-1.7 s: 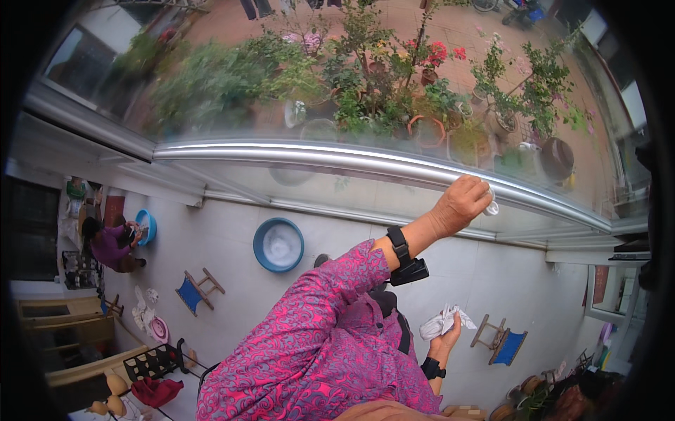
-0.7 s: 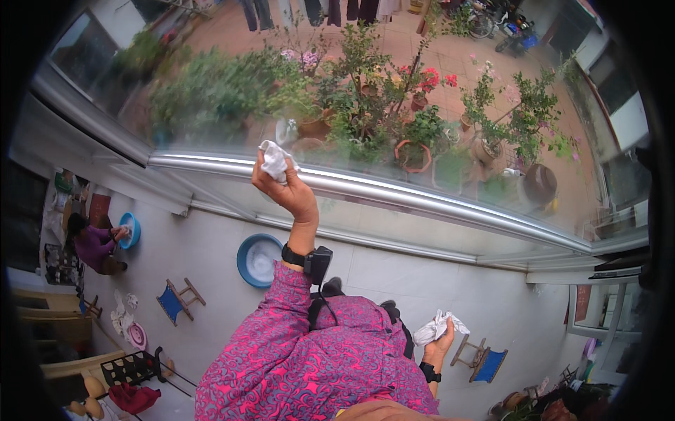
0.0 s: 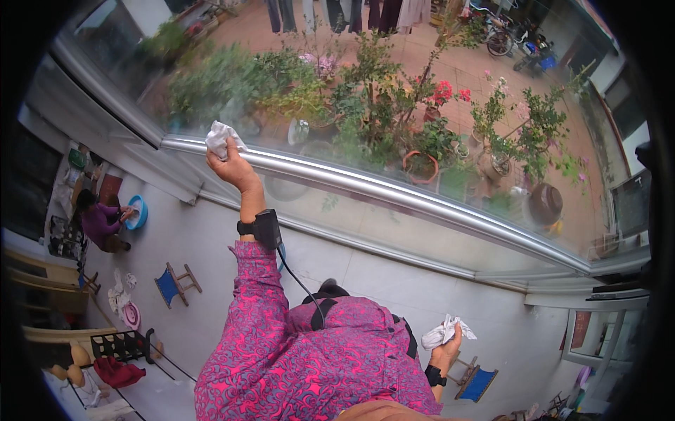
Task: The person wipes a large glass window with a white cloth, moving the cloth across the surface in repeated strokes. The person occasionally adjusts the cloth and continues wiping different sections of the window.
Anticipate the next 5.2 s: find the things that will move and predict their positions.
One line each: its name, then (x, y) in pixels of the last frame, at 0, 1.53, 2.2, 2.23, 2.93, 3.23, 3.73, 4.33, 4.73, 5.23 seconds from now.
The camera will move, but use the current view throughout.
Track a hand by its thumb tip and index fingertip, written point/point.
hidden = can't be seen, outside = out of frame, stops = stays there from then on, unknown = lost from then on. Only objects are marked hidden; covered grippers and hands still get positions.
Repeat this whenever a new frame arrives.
white wadded wiping cloth: (221, 139) (343, 95) (404, 161) (402, 175) (417, 179) outside (430, 63) (444, 154) (493, 133) (512, 82)
left hand: (232, 133)/(217, 135) (325, 104)/(320, 82) (400, 165)/(420, 155) (396, 169)/(417, 160) (409, 168)/(436, 165) outside (403, 66)/(440, 51) (429, 146)/(460, 143) (471, 128)/(502, 126) (483, 77)/(524, 78)

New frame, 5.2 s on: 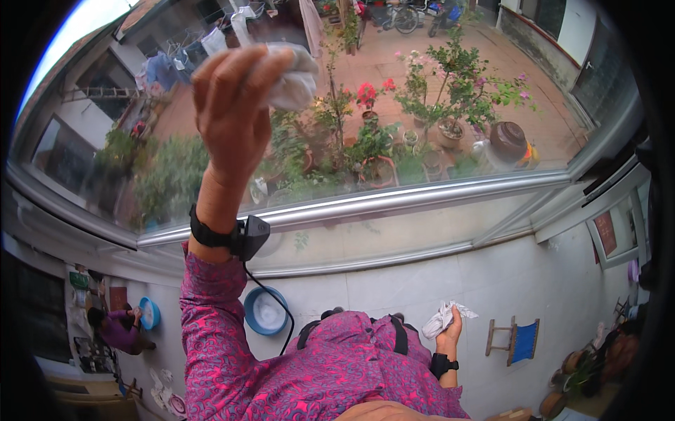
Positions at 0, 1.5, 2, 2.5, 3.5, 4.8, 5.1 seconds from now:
white wadded wiping cloth: (287, 77) (360, 204) (392, 166) (456, 118) (332, 212) (184, 233) (194, 232)
white crumpled rag: (445, 319) (463, 320) (461, 320) (462, 319) (454, 320) (437, 314) (443, 315)
left hand: (267, 93)/(285, 68) (349, 204)/(367, 190) (380, 174)/(403, 164) (438, 131)/(464, 118) (325, 217)/(342, 212) (182, 231)/(177, 229) (194, 229)/(188, 229)
right hand: (454, 306)/(452, 302) (472, 308)/(469, 304) (471, 308)/(468, 304) (473, 307)/(470, 303) (465, 307)/(461, 304) (448, 300)/(443, 298) (451, 300)/(447, 298)

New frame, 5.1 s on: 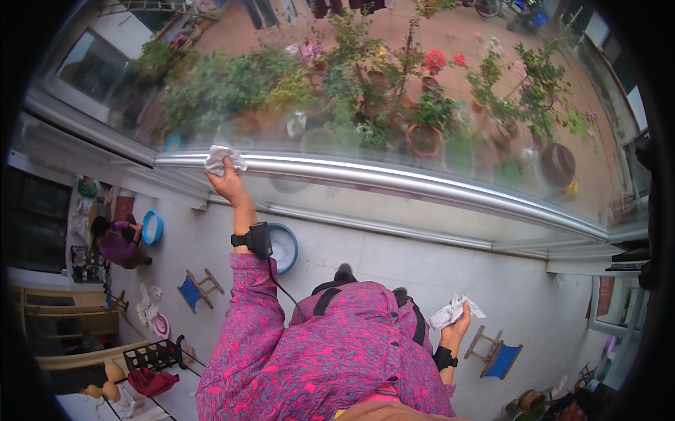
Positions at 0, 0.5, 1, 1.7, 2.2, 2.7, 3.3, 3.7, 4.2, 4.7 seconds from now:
white wadded wiping cloth: (225, 160) (355, 170) (474, 184) (413, 226) (397, 242) (397, 256) (380, 259) (401, 270) (384, 245) (408, 260)
white crumpled rag: (454, 313) (460, 307) (467, 319) (447, 303) (401, 282) (396, 290) (405, 291) (417, 304) (414, 300) (413, 291)
left hand: (225, 156)/(218, 155) (361, 168)/(343, 166) (472, 194)/(474, 180) (404, 218)/(414, 204) (373, 244)/(385, 234) (383, 259)/(388, 250) (369, 262)/(367, 243) (389, 269)/(398, 245) (382, 251)/(379, 233) (409, 278)/(398, 250)
right hand: (467, 301)/(463, 298) (471, 296)/(468, 291) (479, 309)/(476, 303) (467, 281)/(446, 261) (415, 263)/(421, 247) (403, 273)/(416, 245) (408, 276)/(411, 261) (426, 281)/(424, 266) (433, 277)/(419, 256) (432, 269)/(422, 258)

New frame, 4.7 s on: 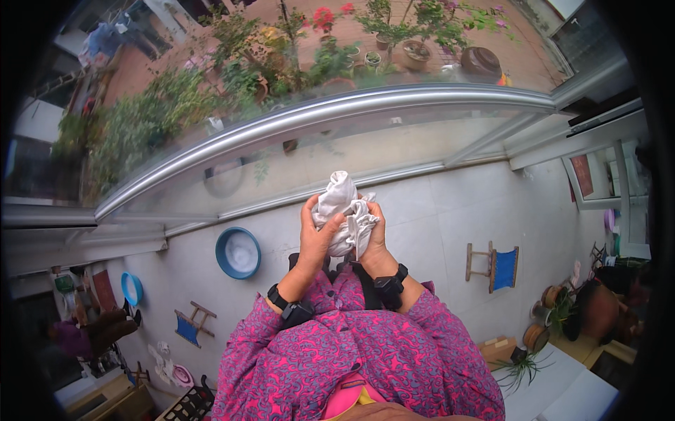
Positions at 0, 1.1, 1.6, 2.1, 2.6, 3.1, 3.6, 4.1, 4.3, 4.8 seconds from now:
white wadded wiping cloth: (335, 200) (312, 236) (317, 192) (453, 84) (378, 85) (419, 90) (312, 83) (233, 105) (328, 46) (258, 39)
white crumpled rag: (356, 229) (309, 269) (270, 260) (221, 281) (236, 303) (236, 314) (228, 300) (230, 298) (231, 301) (235, 303)
left hand: (341, 217)/(322, 195) (308, 285)/(305, 218) (257, 262)/(265, 248) (211, 281)/(219, 274) (223, 302)/(230, 296) (225, 314)/(230, 307) (220, 307)/(222, 298) (222, 303)/(226, 294) (222, 305)/(225, 297) (228, 305)/(233, 300)
right hand: (366, 200)/(351, 194) (305, 256)/(302, 214) (329, 190)/(327, 174) (446, 85)/(475, 86) (356, 95)/(385, 77) (402, 97)/(415, 78) (323, 101)/(299, 88) (249, 123)/(228, 116) (328, 71)/(307, 54) (283, 56)/(251, 45)

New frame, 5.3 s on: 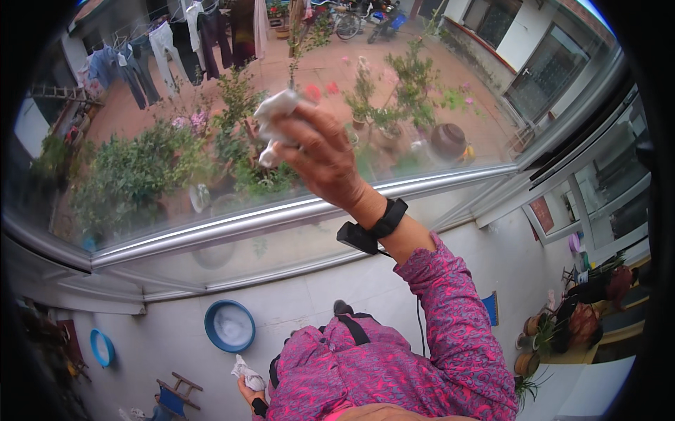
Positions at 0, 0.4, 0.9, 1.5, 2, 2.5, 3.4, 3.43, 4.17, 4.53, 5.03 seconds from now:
white wadded wiping cloth: (275, 123) (359, 33) (392, 62) (395, 27) outside (231, 77) (118, 232) (115, 242) (159, 242) (290, 207) (180, 233)
white crumpled rag: (248, 375) (252, 383) (246, 391) (246, 387) (221, 380) (211, 377) (207, 379) (207, 378) (207, 381) (203, 371) (204, 363)
left hand: (240, 375)/(244, 369) (244, 384)/(246, 378) (237, 391)/(241, 386) (238, 388)/(239, 382) (214, 380)/(216, 373) (205, 375)/(207, 369) (202, 378)/(205, 373) (201, 377)/(203, 372) (202, 379)/(205, 375) (200, 369)/(203, 365) (198, 362)/(203, 359)
right hand: (301, 146)/(295, 140) (335, 64)/(334, 50) (361, 84)/(362, 67) (361, 48)/(371, 31) (268, 30)/(258, 10) (224, 103)/(204, 89) (142, 236)/(133, 233) (132, 253)/(126, 251) (172, 251)/(161, 243) (296, 218)/(289, 215) (195, 251)/(188, 247)

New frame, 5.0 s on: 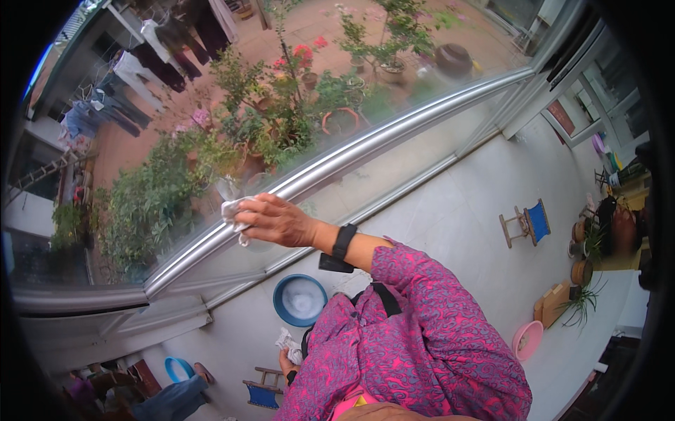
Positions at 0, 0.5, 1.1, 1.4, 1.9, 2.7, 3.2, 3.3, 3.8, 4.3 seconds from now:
white wadded wiping cloth: (237, 217) (323, 163) (429, 104) (290, 183) (416, 118) (414, 110) (418, 108) (419, 110) (496, 68) (508, 44)
white crumpled rag: (289, 346) (296, 356) (307, 344) (312, 337) (321, 344) (344, 327) (345, 332) (343, 326) (354, 325) (356, 319)
left hand: (283, 348)/(287, 343) (289, 357)/(294, 353) (300, 344)/(303, 339) (310, 339)/(318, 335) (316, 344)/(320, 339) (341, 330)/(343, 324) (341, 334)/(342, 330) (339, 330)/(341, 326) (352, 326)/(354, 323) (355, 322)/(357, 317)
right hand: (259, 229)/(251, 228) (337, 172)/(329, 172) (425, 125)/(422, 113) (305, 199)/(301, 197) (423, 126)/(420, 125) (422, 122)/(422, 118) (428, 118)/(428, 113) (428, 122)/(427, 118) (488, 77)/(491, 67) (497, 50)/(500, 39)

